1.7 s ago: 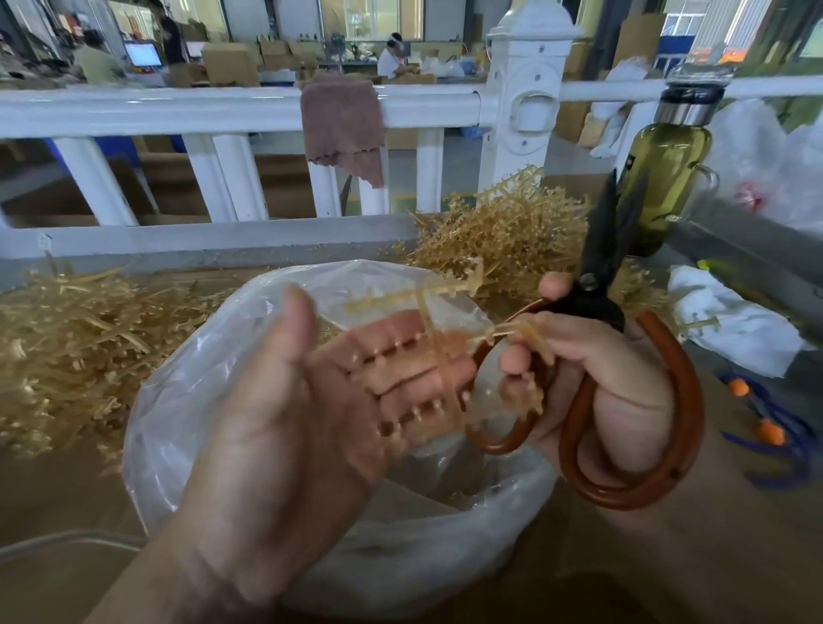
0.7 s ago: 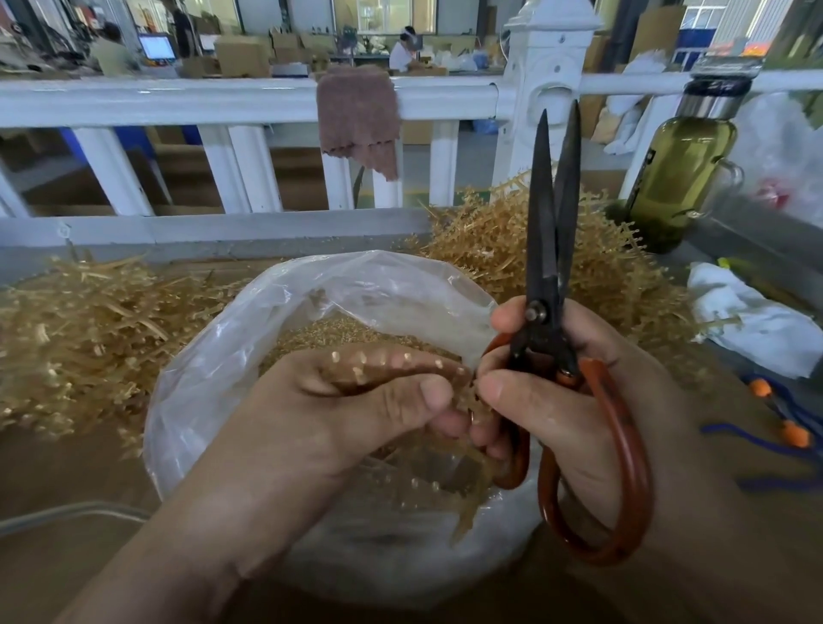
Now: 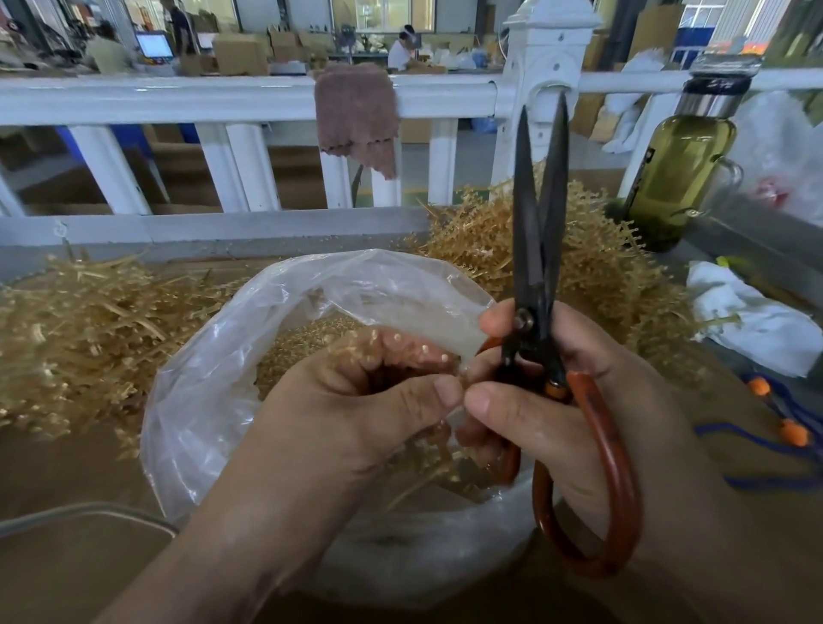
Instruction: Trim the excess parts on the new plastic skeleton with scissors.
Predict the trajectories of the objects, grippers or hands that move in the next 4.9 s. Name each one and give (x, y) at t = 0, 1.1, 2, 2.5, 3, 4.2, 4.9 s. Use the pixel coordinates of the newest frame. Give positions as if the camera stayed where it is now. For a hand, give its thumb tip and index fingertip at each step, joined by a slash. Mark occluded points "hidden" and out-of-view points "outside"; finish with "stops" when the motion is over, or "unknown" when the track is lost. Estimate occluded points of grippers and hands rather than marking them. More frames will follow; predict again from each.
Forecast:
black scissors with red-brown handles: (532, 345) (528, 365) (507, 393) (510, 396) (512, 396) (514, 404) (517, 402)
amber branched plastic skeleton: (418, 418) (332, 360) (342, 370) (345, 375) (345, 376) (341, 380) (335, 378)
left hand: (472, 424)/(470, 374) (362, 330)/(371, 339) (369, 350)/(376, 357) (375, 355)/(384, 357) (378, 349)/(388, 351) (387, 360)/(392, 355) (402, 378)/(392, 353)
right hand: (459, 395)/(475, 318) (479, 398)/(476, 328) (467, 444)/(473, 388) (468, 441)/(474, 397) (472, 435)/(487, 408) (472, 442)/(516, 435) (480, 435)/(519, 436)

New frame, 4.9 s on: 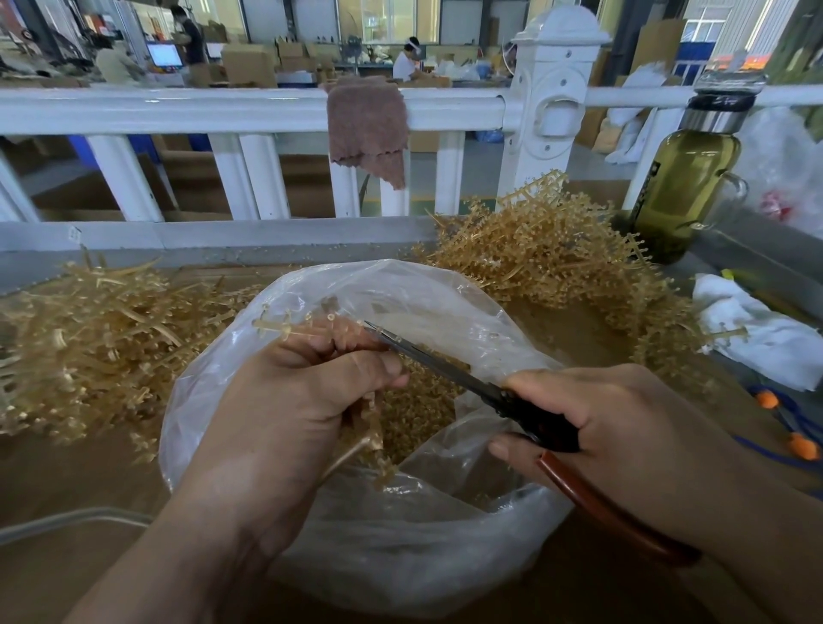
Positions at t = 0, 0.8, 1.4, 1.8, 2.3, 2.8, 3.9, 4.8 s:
black scissors with red-brown handles: (527, 412) (532, 409) (536, 418) (533, 416) (528, 416) (532, 415) (528, 394) (521, 402)
amber branched plastic skeleton: (350, 386) (357, 394) (361, 397) (357, 397) (361, 405) (364, 404) (388, 379) (402, 378)
left hand: (414, 386)/(405, 362) (396, 353)/(402, 371) (397, 364)/(401, 368) (397, 365)/(402, 371) (404, 375)/(415, 375) (402, 375)/(413, 371) (364, 322)/(379, 343) (400, 347)/(395, 345)
right hand: (491, 444)/(528, 445) (495, 447)/(524, 440) (501, 443)/(525, 442) (498, 448)/(525, 441) (494, 452)/(524, 446) (500, 446)/(524, 444) (495, 432)/(487, 398) (489, 434)/(482, 395)

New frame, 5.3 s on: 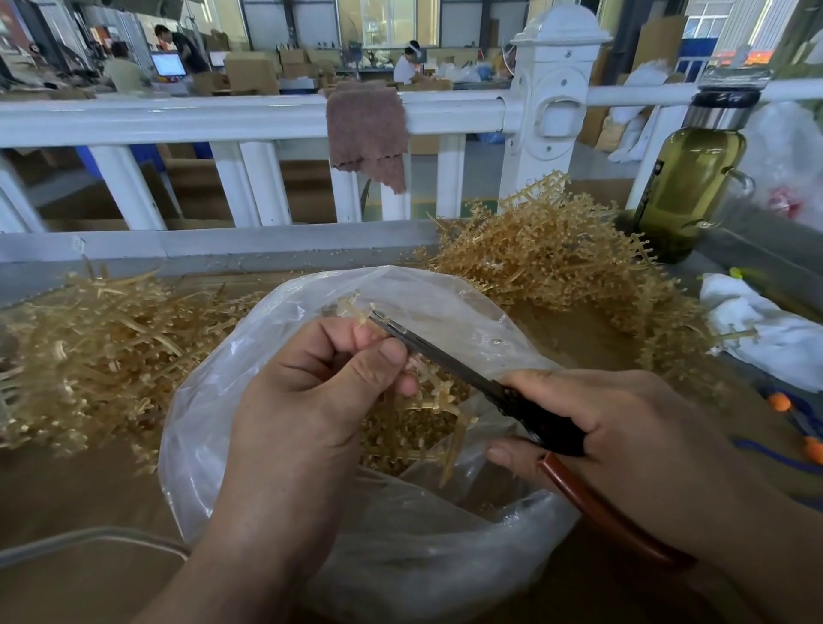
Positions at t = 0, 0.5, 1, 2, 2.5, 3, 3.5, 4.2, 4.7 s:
amber branched plastic skeleton: (404, 389) (403, 391) (399, 391) (393, 396) (394, 395) (399, 401) (402, 410) stops
left hand: (402, 352)/(395, 357) (413, 345)/(393, 361) (395, 353)/(387, 363) (384, 330)/(379, 365) (363, 333)/(364, 351) (378, 335)/(373, 352) (393, 344)/(383, 364) (402, 342)/(392, 381) (372, 323)/(392, 348)
right hand: (494, 445)/(498, 422) (494, 443)/(506, 434) (489, 446)/(500, 429) (484, 448)/(531, 454) (483, 459)/(500, 438) (490, 454)/(493, 427) (492, 458)/(492, 423) (495, 451)/(525, 451) (489, 449)/(506, 435)

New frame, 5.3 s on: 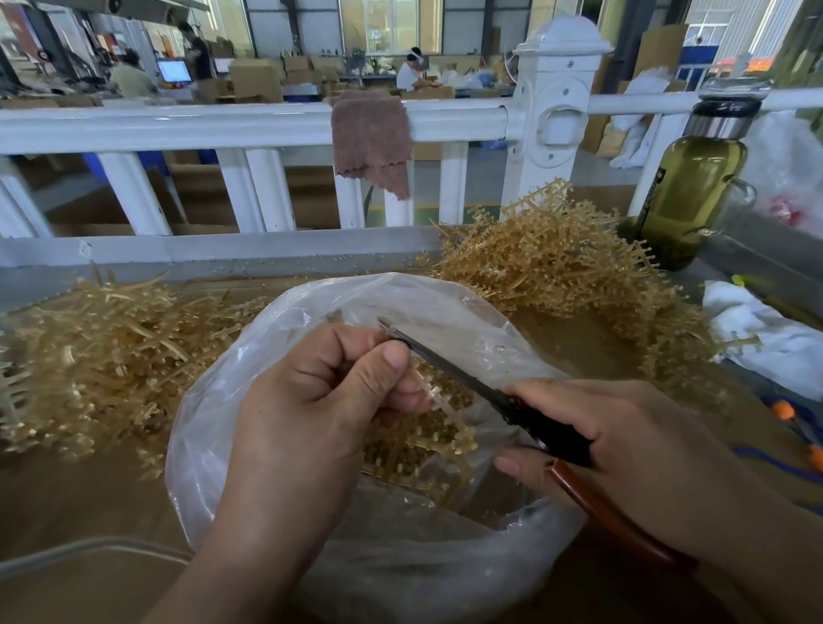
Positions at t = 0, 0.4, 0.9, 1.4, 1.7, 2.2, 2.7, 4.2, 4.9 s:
black scissors with red-brown handles: (531, 418) (535, 423) (536, 422) (535, 426) (530, 415) (556, 376) (623, 328) (539, 391) (521, 419)
amber branched plastic skeleton: (414, 419) (416, 424) (419, 423) (418, 428) (416, 432) (458, 454) (520, 396) (335, 329) (322, 319)
left hand: (397, 349)/(407, 370) (399, 352)/(407, 366) (396, 353)/(407, 364) (395, 352)/(400, 369) (394, 338)/(394, 369) (437, 346)/(430, 382) (456, 365)/(465, 354) (371, 338)/(371, 350) (360, 334)/(320, 333)
right hand: (500, 455)/(499, 426) (502, 453)/(508, 443) (502, 454)/(528, 454) (504, 455)/(524, 461) (494, 454)/(505, 433) (492, 423)/(497, 365) (553, 361)/(563, 310) (482, 420)/(490, 375) (483, 468)/(460, 392)

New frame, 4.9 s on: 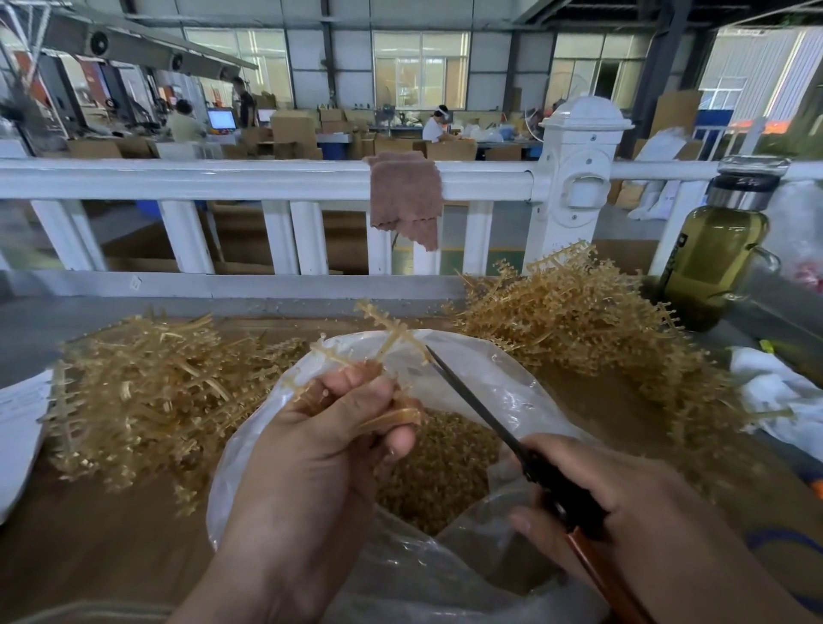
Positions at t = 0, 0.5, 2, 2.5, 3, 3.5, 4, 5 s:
black scissors with red-brown handles: (553, 481) (568, 453) (548, 485) (552, 484) stops
amber branched plastic skeleton: (366, 371) (462, 418) (365, 358) (374, 364) (378, 365) (377, 369) (381, 368) (387, 373)
left hand: (402, 388)/(363, 384) (483, 430)/(466, 450) (405, 388)/(401, 382) (412, 395)/(411, 381) (415, 395)/(406, 397) (414, 397)/(407, 401) (416, 401)/(409, 399) (425, 407)/(415, 404)
right hand: (515, 529)/(492, 449) (530, 489)/(519, 429) (521, 544)/(512, 483) (521, 537)/(526, 486) (531, 532)/(531, 488) (521, 529)/(536, 498) (522, 532)/(523, 487) (527, 526)/(538, 504)

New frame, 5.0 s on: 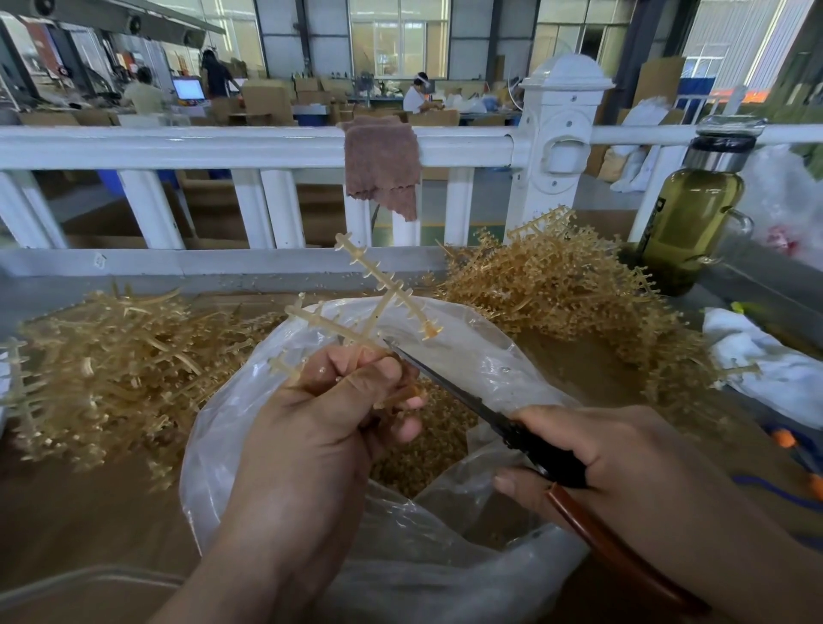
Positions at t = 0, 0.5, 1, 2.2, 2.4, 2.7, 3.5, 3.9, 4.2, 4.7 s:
amber branched plastic skeleton: (360, 337) (363, 344) (370, 338) (382, 331) (380, 331) (379, 334) (376, 345) (369, 336) (380, 344) (397, 347)
left hand: (400, 370)/(390, 368) (390, 361)/(388, 364) (388, 353)/(384, 366) (417, 365)/(379, 366) (401, 363)/(383, 369) (399, 363)/(395, 371) (388, 363)/(385, 373) (371, 335)/(380, 362) (382, 355)/(382, 367) (401, 369)/(391, 376)
right hand: (501, 481)/(515, 461) (495, 484)/(522, 470) (499, 482)/(504, 444) (506, 479)/(499, 428) (507, 483)/(501, 432) (506, 476)/(506, 441) (495, 494)/(510, 469) (505, 496)/(489, 439) (503, 495)/(487, 432) (507, 488)/(502, 441)

